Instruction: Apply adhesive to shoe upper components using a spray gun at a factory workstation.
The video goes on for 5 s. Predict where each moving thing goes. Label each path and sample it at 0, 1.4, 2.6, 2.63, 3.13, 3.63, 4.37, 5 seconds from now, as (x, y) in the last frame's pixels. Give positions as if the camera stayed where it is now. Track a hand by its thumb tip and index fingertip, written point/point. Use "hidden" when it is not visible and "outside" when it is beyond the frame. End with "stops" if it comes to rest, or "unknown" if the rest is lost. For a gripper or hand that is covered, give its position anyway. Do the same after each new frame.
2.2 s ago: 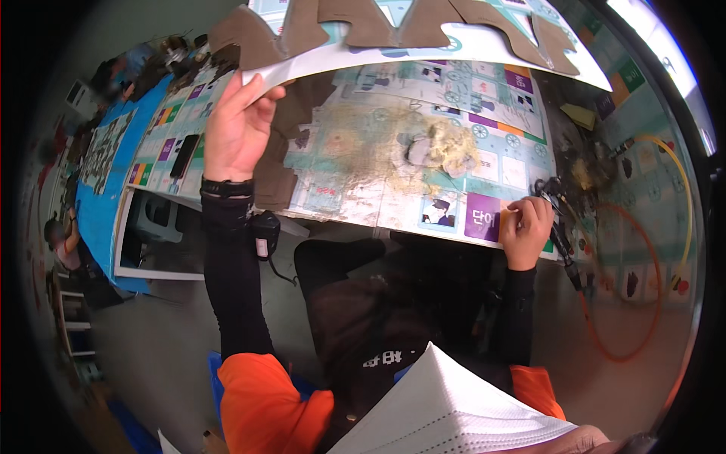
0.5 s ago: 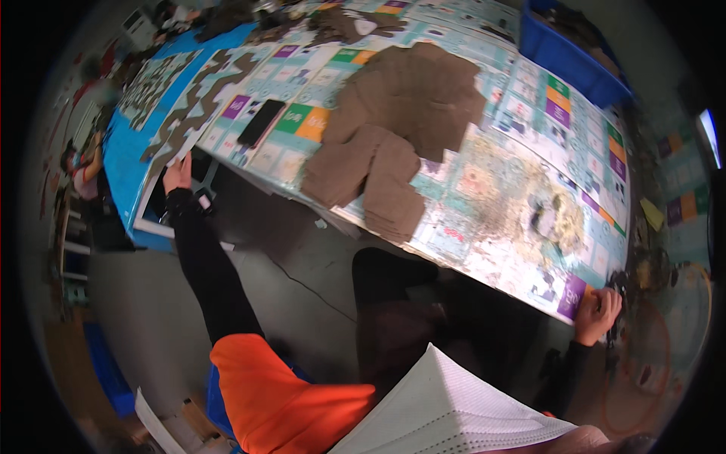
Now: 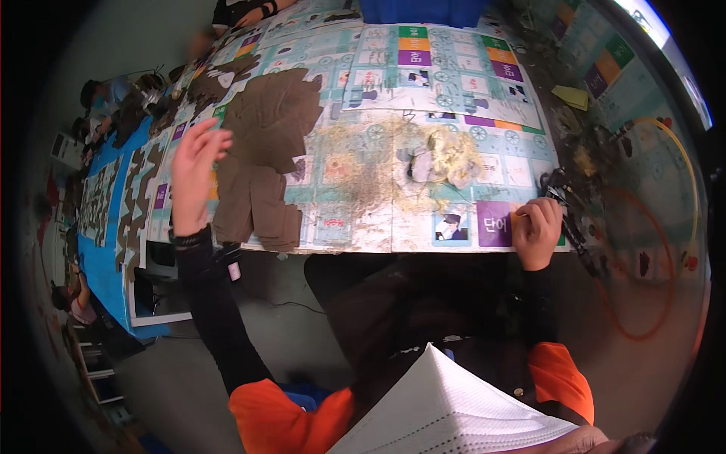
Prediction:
small stack of brown shoe pieces: (275, 210) (275, 210) (275, 210) (275, 210) (272, 209) (265, 213) (264, 154) (264, 154)
brown V-shaped shoe upper piece: (233, 205) (233, 205) (233, 205) (233, 205) (233, 205) (233, 205) (232, 192) (200, 215)
left hand: (216, 139)/(215, 123) (349, 97)/(339, 105) (244, 198)/(235, 174) (246, 196)/(239, 171) (257, 196)/(255, 164) (246, 209)/(244, 176) (225, 166)/(214, 160) (185, 210)/(192, 214)

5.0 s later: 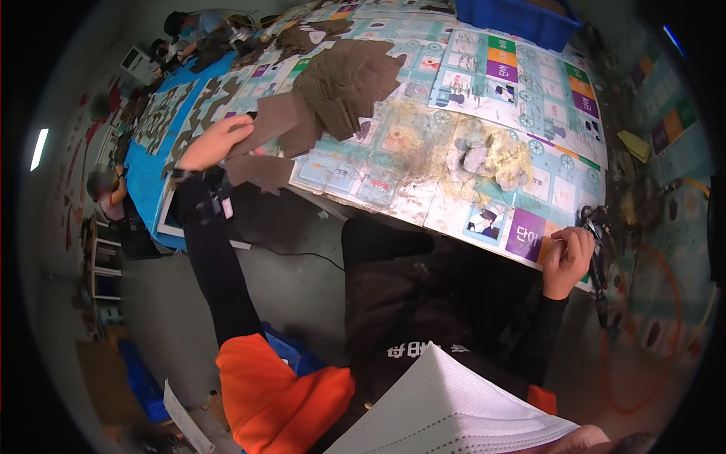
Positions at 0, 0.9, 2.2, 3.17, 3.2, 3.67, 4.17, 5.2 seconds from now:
black spray gun with red knobs: (594, 227) (594, 227) (538, 138) (522, 129) (522, 130) (520, 140) (518, 158) (516, 182)
brown V-shaped shoe upper piece: (261, 141) (491, 169) (480, 165) stops
left hand: (250, 130)/(254, 137) (473, 150)/(465, 150) (412, 170)/(415, 165) stops
right hand: (560, 241)/(559, 237) (537, 168)/(540, 161) (553, 162)/(542, 154) (533, 150)/(539, 155) (533, 150)/(540, 157) (537, 171)/(538, 167) (537, 191)/(532, 181) (531, 204)/(528, 185)

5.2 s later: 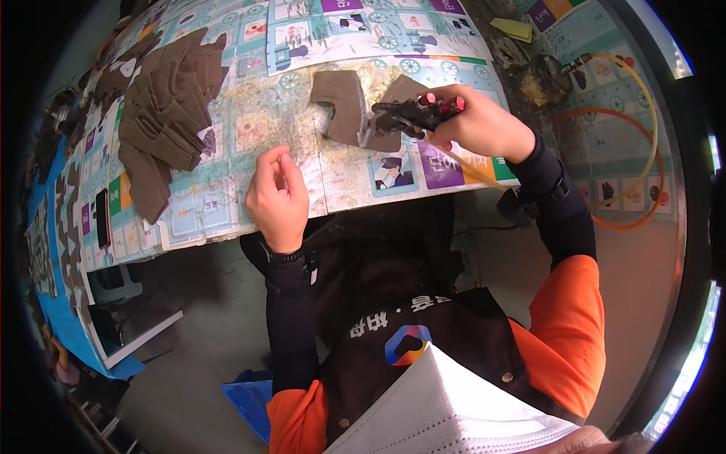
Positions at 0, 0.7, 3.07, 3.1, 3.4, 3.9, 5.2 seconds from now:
black spray gun with red knobs: (411, 115) (433, 90) (504, 121) stops
brown V-shaped shoe upper piece: (356, 120) (356, 120) outside outside outside stops
brown V-shaped shoe upper piece: (147, 188) (147, 188) (147, 188) (147, 188) (147, 188) (147, 188) (289, 174)
left hand: (285, 157)/(285, 151) (285, 158)/(285, 151) outside/(268, 6) outside/(267, 6) (339, 7)/outside (351, 57)/(347, 33) (258, 203)/(263, 187)
right hand: (440, 134)/(425, 112) (459, 121)/(447, 110) (485, 156)/(488, 140) (486, 156)/(489, 140) (485, 155)/(489, 140) (487, 154)/(488, 143) (437, 176)/(397, 138)

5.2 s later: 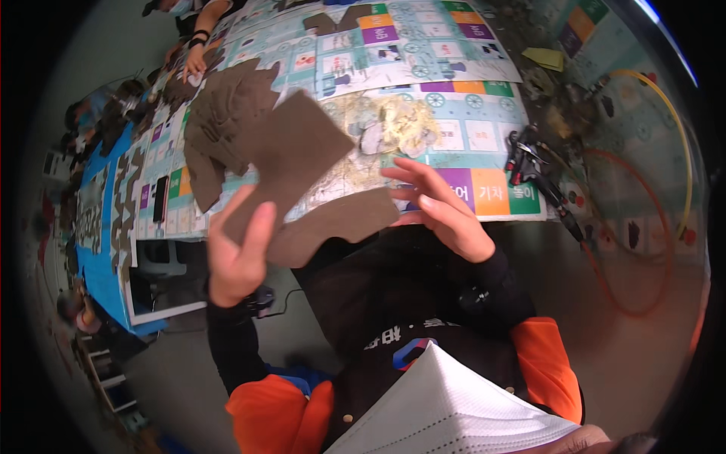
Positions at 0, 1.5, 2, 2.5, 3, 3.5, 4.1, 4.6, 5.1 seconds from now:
black spray gun with red knobs: (526, 157) (526, 155) (457, 87) (412, 85) (413, 86) (414, 98) (414, 107) (417, 122) (414, 140)
brown V-shaped shoe upper piece: (297, 187) (384, 144) stops
left hand: (265, 203)/(274, 193) (322, 178)/(322, 171) (315, 177)/(313, 171) stops
right hand: (425, 200)/(400, 166) (538, 188)/(540, 151) (477, 106)/(465, 100) (427, 101)/(441, 104) (436, 106)/(440, 105) (435, 117)/(441, 114) (440, 125)/(445, 125) (437, 139)/(434, 132) (438, 153)/(426, 141)

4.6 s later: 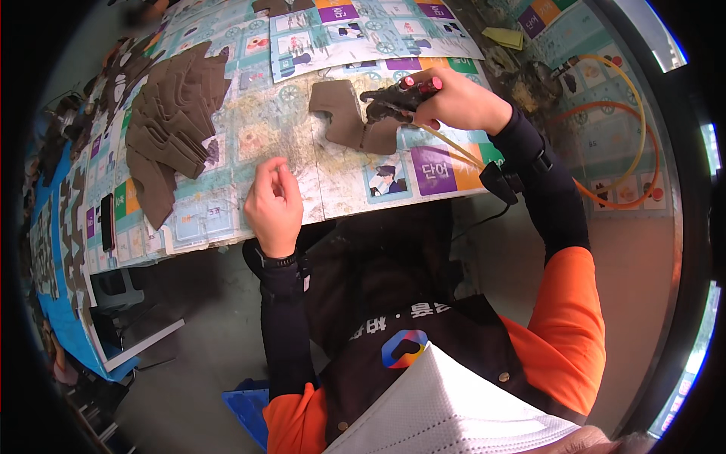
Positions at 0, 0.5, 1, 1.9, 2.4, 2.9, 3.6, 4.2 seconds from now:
black spray gun with red knobs: (398, 100) (396, 118) (401, 116) (404, 133) (421, 110) (437, 90) (482, 117) (500, 131)
brown V-shaped shoe upper piece: (357, 125) (357, 125) (357, 125) (357, 125) (357, 125) (357, 125) (357, 125) outside
left hand: (284, 168)/(283, 162) (283, 167)/(282, 162) (284, 168)/(283, 162) (284, 168)/(283, 163) (284, 168)/(283, 162) (283, 169)/(282, 163) (300, 144)/(293, 140) outside/(282, 10)
right hand: (423, 116)/(417, 109) (424, 131)/(408, 119) (423, 130)/(411, 117) (426, 155)/(411, 125) (441, 130)/(427, 114) (455, 113)/(465, 117) (487, 139)/(481, 111) (487, 154)/(492, 129)

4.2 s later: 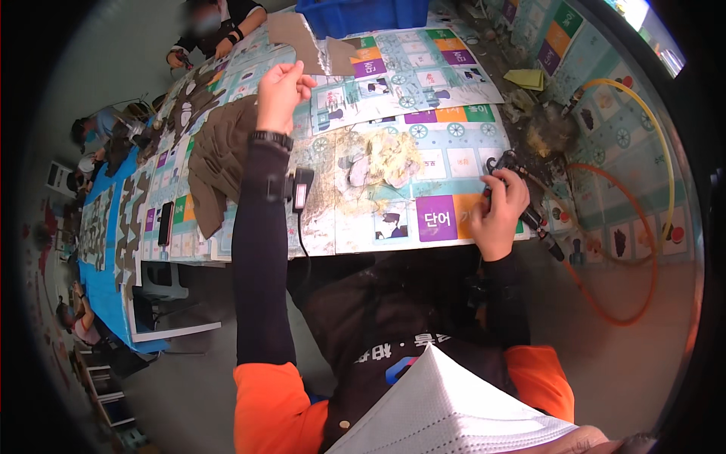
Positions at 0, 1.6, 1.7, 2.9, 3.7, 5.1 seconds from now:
brown V-shaped shoe upper piece: (313, 52) (325, 101) stops
brown V-shaped shoe upper piece: (206, 210) (214, 216) (214, 218) (213, 235) (365, 181) (372, 173)
left hand: (304, 66)/(306, 75) (207, 182)/(192, 173) (208, 183)/(193, 175) (227, 233)/(214, 211) (344, 162)/(340, 160) (304, 209)/(305, 203)
right hand: (491, 203)/(492, 178) (480, 198)/(479, 198) (480, 198)/(480, 198) (477, 198)/(474, 198) (406, 179)/(413, 173) (517, 183)/(509, 153)

